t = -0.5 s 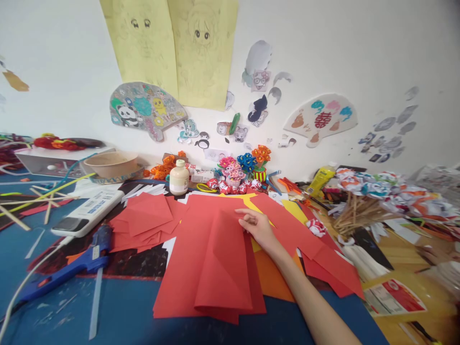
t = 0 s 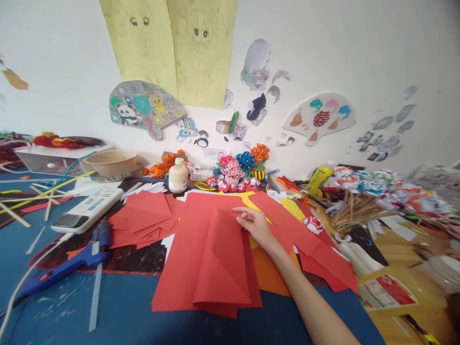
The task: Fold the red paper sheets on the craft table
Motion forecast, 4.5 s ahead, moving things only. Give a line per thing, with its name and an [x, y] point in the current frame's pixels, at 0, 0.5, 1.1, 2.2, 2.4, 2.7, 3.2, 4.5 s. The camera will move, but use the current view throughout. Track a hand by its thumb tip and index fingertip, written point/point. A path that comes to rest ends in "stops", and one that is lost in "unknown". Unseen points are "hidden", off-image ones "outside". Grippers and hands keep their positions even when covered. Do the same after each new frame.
creased red paper sheet: [223, 257] [224, 247] [217, 261] [221, 263] [222, 265] [221, 261] [220, 257] [221, 253]
right hand: [237, 218]/[233, 211] [242, 214]/[238, 204] [245, 215]/[244, 201] [248, 215]/[251, 198] [245, 213]/[247, 198] [237, 214]/[236, 202] [236, 214]/[233, 204] [235, 212]/[229, 207]

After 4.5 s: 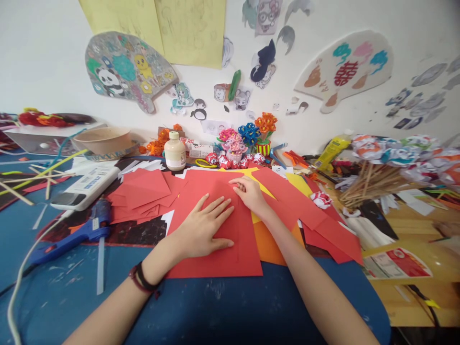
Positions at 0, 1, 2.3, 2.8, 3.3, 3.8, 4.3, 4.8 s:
creased red paper sheet: [221, 228] [224, 225] [218, 227] [221, 226] [210, 230] [225, 219] [234, 198] [228, 210]
left hand: [233, 245]/[237, 208] [226, 224]/[221, 203] [201, 314]/[197, 272] [209, 204]/[202, 203] [215, 194]/[215, 200] [216, 202]/[218, 209] [195, 182]/[200, 186] [205, 182]/[193, 194]
right hand: [236, 188]/[229, 183] [228, 200]/[222, 189] [221, 198]/[223, 186] [221, 196]/[215, 185] [226, 186]/[233, 189] [245, 182]/[251, 186] [269, 174]/[271, 175] [235, 187]/[235, 187]

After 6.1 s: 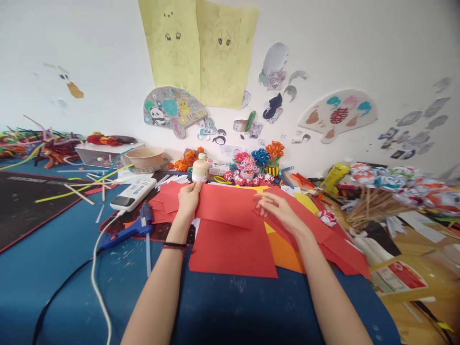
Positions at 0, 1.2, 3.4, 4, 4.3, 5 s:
creased red paper sheet: [226, 205] [234, 201] [240, 200] [241, 202] [244, 205] [242, 210]
right hand: [263, 203]/[257, 197] [246, 221]/[246, 194] [264, 199]/[261, 205] [262, 196]/[260, 199] unknown

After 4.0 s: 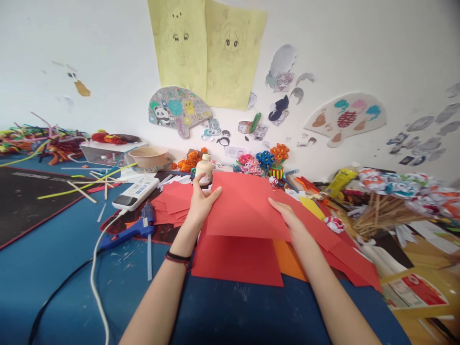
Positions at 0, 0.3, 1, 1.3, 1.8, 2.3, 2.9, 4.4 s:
creased red paper sheet: [246, 205] [249, 209] [247, 213] [245, 211] [251, 214] [256, 213] [261, 227] [263, 248]
left hand: [223, 187]/[209, 175] [236, 203]/[235, 185] [234, 205]/[229, 189] [231, 198]/[226, 192] [232, 195]/[227, 179] [251, 204]/[247, 207] [242, 206]/[226, 216] [250, 225]/[240, 228]

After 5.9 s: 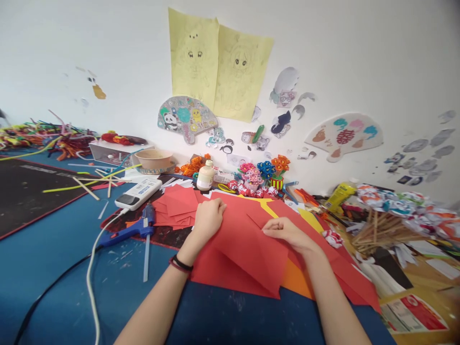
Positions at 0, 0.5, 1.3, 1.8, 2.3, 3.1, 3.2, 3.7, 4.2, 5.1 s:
creased red paper sheet: [252, 243] [262, 278] [246, 256] [233, 242] [242, 239] [228, 226] [229, 226] [231, 211] [235, 214] [242, 218]
left hand: [224, 206]/[223, 211] [243, 216]/[241, 225] [227, 205]/[225, 214] [205, 192]/[207, 199] [224, 202]/[219, 207] [212, 195]/[206, 197] [212, 194]/[204, 197] [210, 192]/[205, 195] [214, 195]/[211, 197] [222, 202]/[216, 205]
right hand: [265, 233]/[263, 234] [249, 226]/[255, 234] [250, 232]/[258, 237] [254, 237]/[263, 242] [260, 228]/[267, 235] [261, 229]/[267, 237] [263, 229]/[270, 236] [267, 218]/[264, 218] [267, 225]/[264, 224] [275, 217]/[271, 207]

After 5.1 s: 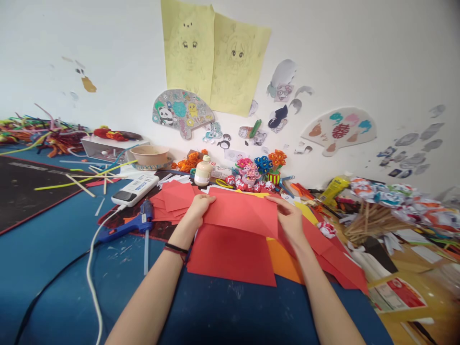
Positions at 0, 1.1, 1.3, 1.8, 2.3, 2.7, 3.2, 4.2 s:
creased red paper sheet: [241, 212] [250, 259] [249, 260] [248, 267] [249, 269] [248, 263] [251, 260] [253, 257]
left hand: [221, 196]/[215, 200] [260, 214]/[259, 209] [254, 212]/[251, 213] [253, 214]/[252, 221] [254, 217]/[257, 222] [253, 214]/[256, 219] [254, 209]/[256, 214] [254, 203]/[254, 209]
right hand: [272, 210]/[268, 201] [253, 218]/[258, 219] [259, 218]/[260, 222] [260, 220]/[258, 222] [260, 219]/[260, 226] [260, 215]/[261, 222] [259, 211]/[258, 215] [258, 205]/[256, 211]

